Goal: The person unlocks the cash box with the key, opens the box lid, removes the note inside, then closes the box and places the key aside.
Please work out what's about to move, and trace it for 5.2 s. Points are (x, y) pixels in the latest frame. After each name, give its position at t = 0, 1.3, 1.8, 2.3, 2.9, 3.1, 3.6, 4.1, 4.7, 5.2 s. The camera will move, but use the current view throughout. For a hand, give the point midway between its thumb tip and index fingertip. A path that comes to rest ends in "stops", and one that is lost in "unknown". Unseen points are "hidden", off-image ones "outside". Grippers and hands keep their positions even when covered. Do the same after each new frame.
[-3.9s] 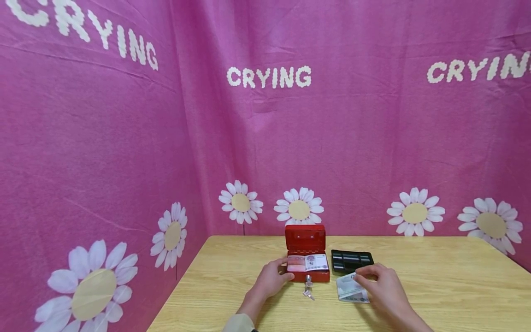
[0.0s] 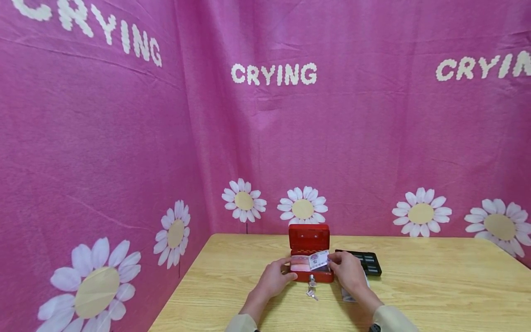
purple 5 banknote: (319, 260) (324, 249) (334, 248) (348, 250) (361, 257) (366, 260) (379, 264) (389, 274) (390, 286) (392, 289)
right hand: (330, 257) (334, 245) (344, 244) (357, 245) (370, 251) (375, 253) (387, 258) (396, 265) (395, 275) (396, 280)

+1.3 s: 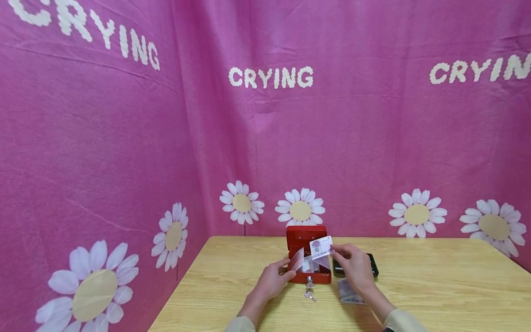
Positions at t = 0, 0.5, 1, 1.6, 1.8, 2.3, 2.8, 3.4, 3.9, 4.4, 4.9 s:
purple 5 banknote: (321, 250) (331, 248) (344, 250) (357, 257) (362, 260) (375, 264) (384, 274) (385, 285) stops
right hand: (332, 246) (341, 244) (354, 246) (367, 251) (372, 254) (384, 258) (393, 266) (392, 276) (393, 281) (390, 271) (372, 264)

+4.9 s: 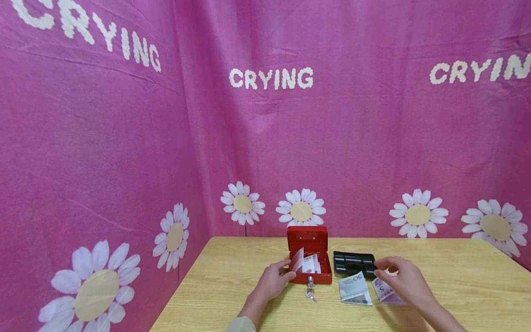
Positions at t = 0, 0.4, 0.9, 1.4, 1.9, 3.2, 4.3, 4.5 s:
pink 100 banknote: (301, 262) (301, 262) (301, 262) (301, 262) (301, 262) (298, 260) (308, 256) (311, 255)
right hand: (373, 264) (357, 261) (338, 261) (325, 260) (315, 262) (304, 259) (310, 253) (314, 253)

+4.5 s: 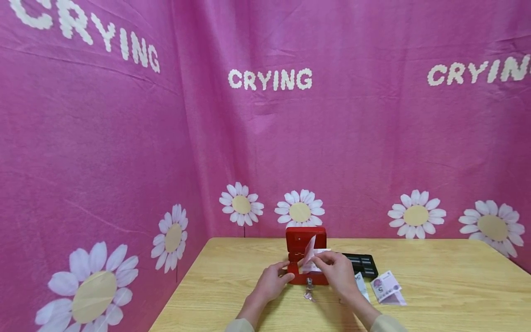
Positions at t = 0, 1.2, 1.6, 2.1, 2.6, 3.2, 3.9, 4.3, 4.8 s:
pink 100 banknote: (309, 256) (332, 271) (337, 281) (345, 296) (348, 307) (347, 309) (342, 305) (342, 305) (348, 310)
right hand: (313, 253) (337, 268) (342, 279) (350, 293) (353, 301) (358, 302) (352, 301) (352, 297) (357, 305)

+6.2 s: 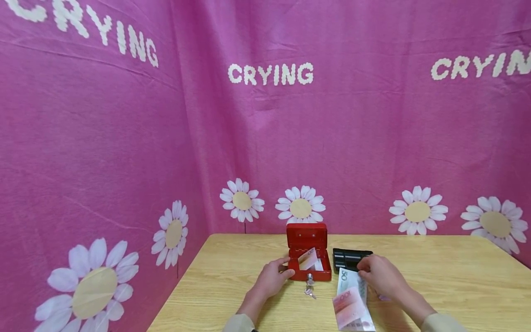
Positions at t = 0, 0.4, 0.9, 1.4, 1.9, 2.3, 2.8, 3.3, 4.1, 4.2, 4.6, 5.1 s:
right hand: (357, 266) (360, 267) (360, 260) (361, 267) (351, 274) (349, 286) (360, 282) (357, 268) (331, 251) (330, 251) (324, 255) (320, 257)

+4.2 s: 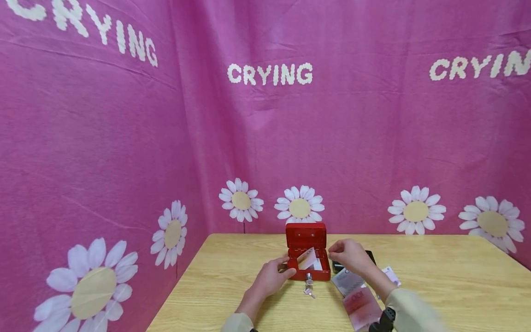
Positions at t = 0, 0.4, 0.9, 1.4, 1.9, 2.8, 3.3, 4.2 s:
brown 20 banknote: (309, 260) (309, 260) (308, 259) (308, 259) (307, 258) (312, 248) (317, 245) (342, 253)
right hand: (329, 251) (323, 254) (320, 256) (319, 256) (317, 255) (320, 241) (328, 238) (353, 246)

